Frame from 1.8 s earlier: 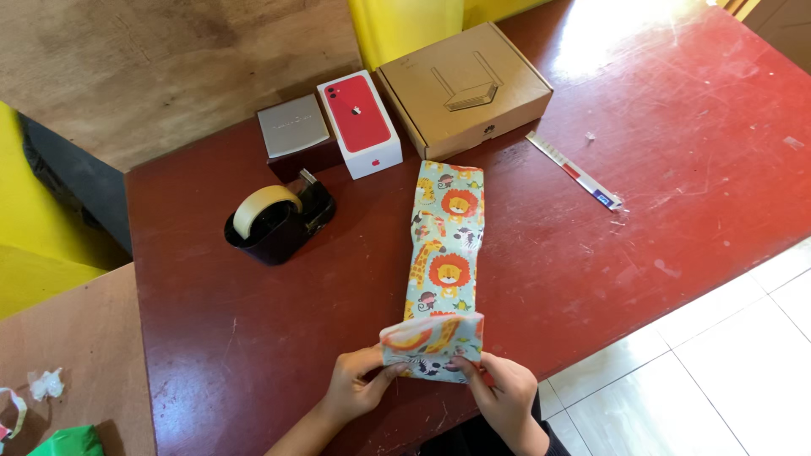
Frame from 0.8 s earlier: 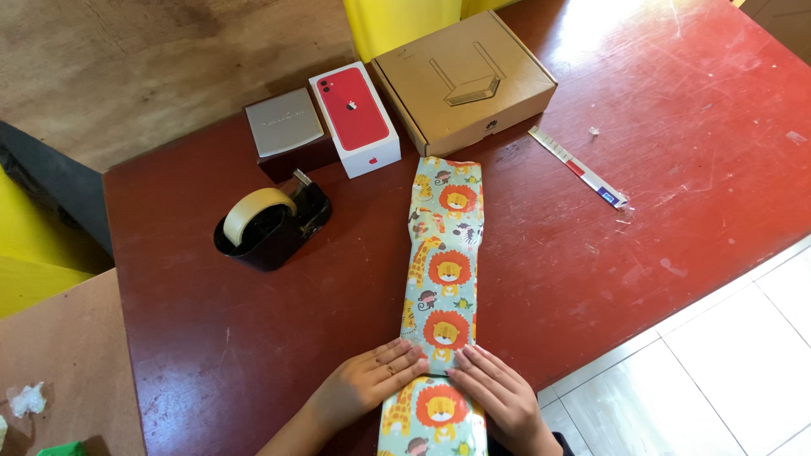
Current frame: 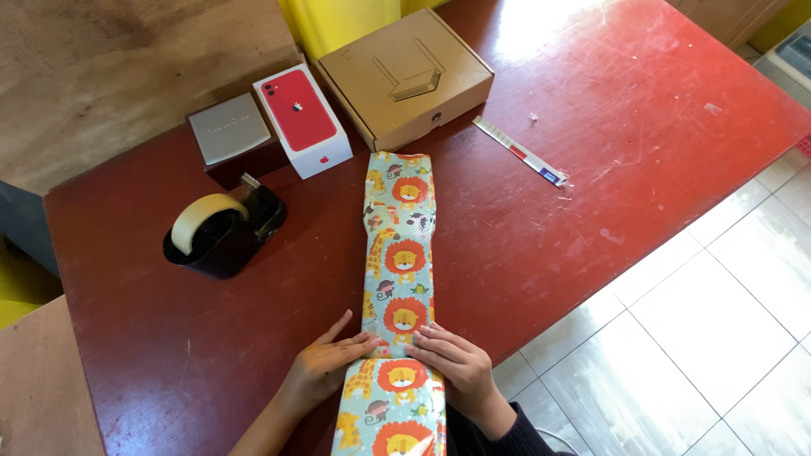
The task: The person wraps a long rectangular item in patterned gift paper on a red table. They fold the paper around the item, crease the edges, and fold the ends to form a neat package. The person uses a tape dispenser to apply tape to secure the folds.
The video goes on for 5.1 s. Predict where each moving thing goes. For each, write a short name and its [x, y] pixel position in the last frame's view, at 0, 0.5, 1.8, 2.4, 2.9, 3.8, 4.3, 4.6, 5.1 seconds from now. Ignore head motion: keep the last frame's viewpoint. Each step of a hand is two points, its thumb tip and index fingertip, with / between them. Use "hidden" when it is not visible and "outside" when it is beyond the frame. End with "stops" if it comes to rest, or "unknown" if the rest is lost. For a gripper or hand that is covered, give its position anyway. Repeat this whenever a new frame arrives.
long package in animal-print gift paper: [398, 295] [398, 296] [397, 294] [396, 289] [396, 288] [399, 287] [395, 282] [398, 271] [402, 269]
left hand: [365, 363]/[376, 339] [373, 371]/[380, 344] [353, 366]/[354, 354] [362, 368]/[357, 348] [352, 359]/[355, 349] [355, 351]/[349, 345] [364, 352]/[357, 341] [369, 338]/[360, 338] [377, 311]/[361, 312]
right hand: [413, 367]/[408, 344] [429, 367]/[418, 348] [436, 364]/[431, 349] [437, 355]/[441, 350] [430, 354]/[442, 346] [426, 355]/[438, 342] [425, 350]/[441, 331] [417, 343]/[433, 338] [421, 324]/[440, 299]

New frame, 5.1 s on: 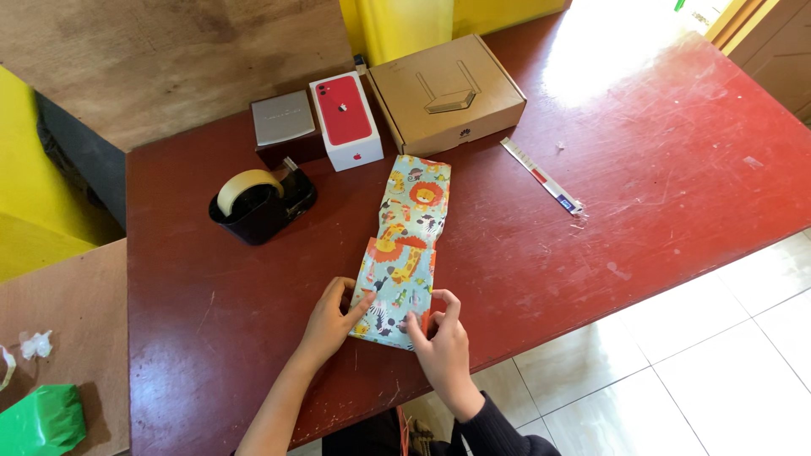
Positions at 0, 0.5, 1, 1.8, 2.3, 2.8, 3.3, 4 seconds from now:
long package in animal-print gift paper: [404, 263] [403, 262] [400, 260] [399, 265] [372, 286] [378, 289] [404, 302] [405, 301]
left hand: [374, 297]/[361, 296] [389, 279]/[385, 254] [385, 272]/[372, 236] [332, 261]/[361, 252] [312, 388]/[315, 380] [277, 371]/[285, 364] [200, 357]/[228, 352] [226, 356]/[238, 349]
right hand: [412, 316]/[434, 297] [394, 298]/[403, 266] [401, 277]/[421, 237] [447, 276]/[431, 252] [401, 331]/[368, 318] [341, 320]/[339, 292] [356, 307]/[365, 278] [369, 308]/[366, 285]

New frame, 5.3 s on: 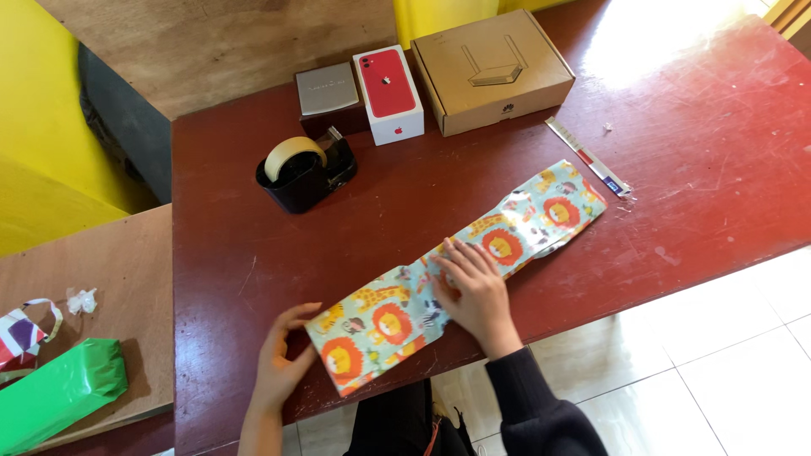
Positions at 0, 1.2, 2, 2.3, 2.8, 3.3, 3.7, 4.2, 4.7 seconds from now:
long package in animal-print gift paper: [468, 265] [486, 254] stops
left hand: [321, 344]/[312, 309] [356, 354]/[350, 336] [346, 339]/[324, 294] [338, 337]/[319, 315] [350, 363]/[348, 355] [359, 353]/[352, 344] [360, 350]/[338, 321] [344, 350]/[354, 326] [343, 348]/[352, 327]
right hand: [434, 275]/[435, 255] [379, 357]/[386, 309] [384, 337]/[370, 298] [367, 349]/[368, 298] [366, 346]/[363, 306] [369, 343]/[362, 316] [375, 348]/[365, 317] [381, 348]/[369, 320] [388, 357]/[369, 322]

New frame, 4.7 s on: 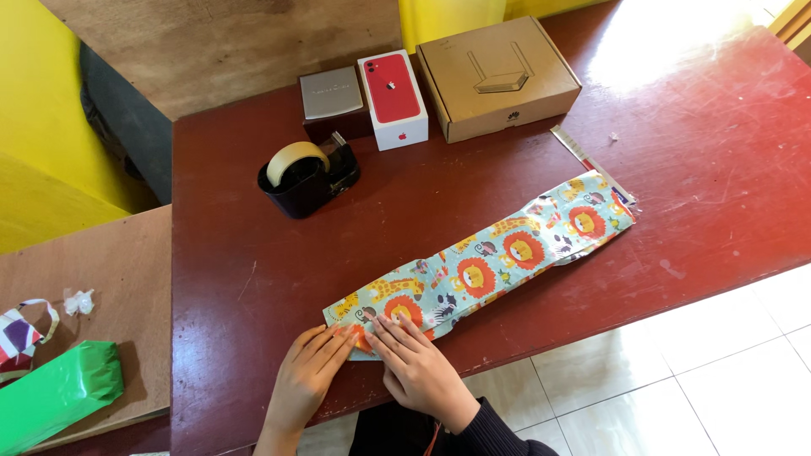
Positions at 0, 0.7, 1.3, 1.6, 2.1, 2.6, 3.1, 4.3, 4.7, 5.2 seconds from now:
left hand: [342, 355]/[351, 334] [352, 366]/[366, 339] [363, 364]/[368, 344] [363, 362]/[370, 343] [363, 361]/[369, 344] [346, 371]/[355, 356] [324, 368]/[337, 337] [358, 385]/[366, 361] [347, 369]/[342, 333] [363, 381]/[357, 338]
right hand: [387, 365]/[369, 329] [404, 364]/[383, 332] [402, 382]/[383, 343] [404, 379]/[390, 348] [396, 383]/[386, 348] [370, 358]/[369, 325] [373, 382]/[365, 340] [382, 380]/[371, 346] stops

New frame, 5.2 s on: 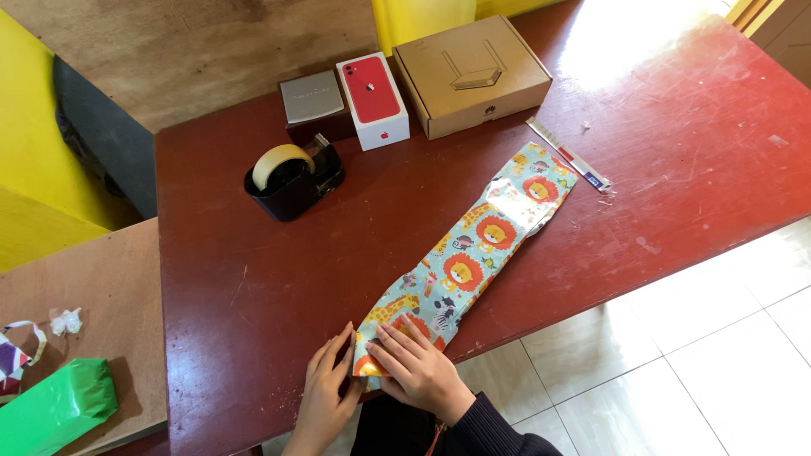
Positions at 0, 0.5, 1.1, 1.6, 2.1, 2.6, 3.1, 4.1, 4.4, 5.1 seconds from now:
left hand: [360, 379]/[353, 337] [352, 370]/[352, 335] [353, 361]/[352, 335] [360, 359]/[351, 337] [354, 369]/[354, 341] [370, 394]/[360, 370] [374, 416]/[363, 380] [343, 394]/[341, 375] [338, 396]/[337, 360] [350, 404]/[343, 384]
right hand: [382, 373]/[371, 342] [381, 374]/[371, 346] [381, 374]/[372, 348] [378, 377]/[371, 350] [381, 376]/[370, 350] [381, 385]/[368, 350] [381, 384]/[367, 349] [352, 379]/[356, 337] [355, 374]/[353, 340] [349, 398]/[357, 343]

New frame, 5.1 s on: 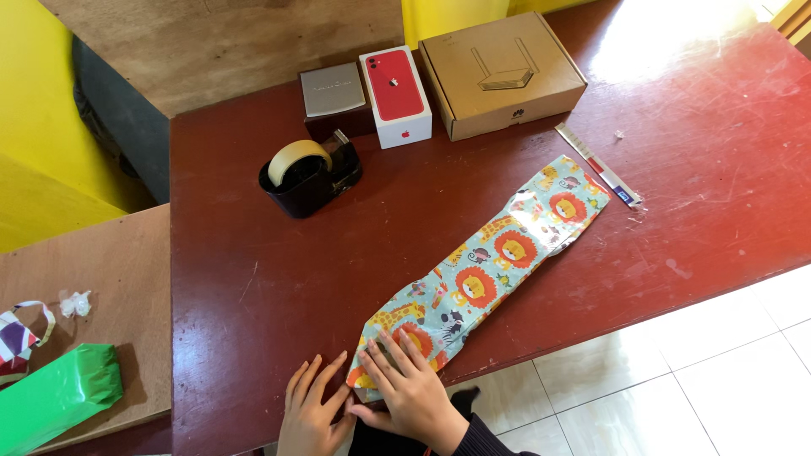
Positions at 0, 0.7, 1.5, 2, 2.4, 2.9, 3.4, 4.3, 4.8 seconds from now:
left hand: [354, 408]/[347, 386] [376, 416]/[360, 360] [366, 427]/[353, 385] [378, 381]/[371, 331] [387, 426]/[372, 354] [367, 414]/[375, 355] [372, 417]/[376, 354] [378, 408]/[375, 353] [377, 409]/[375, 359]
right hand: [354, 406]/[365, 350] [370, 420]/[370, 351] [362, 357]/[346, 323] [356, 427]/[377, 314] [387, 381]/[396, 329] [389, 417]/[381, 406] [392, 414]/[383, 400] [392, 417]/[380, 404] [387, 409]/[386, 398]

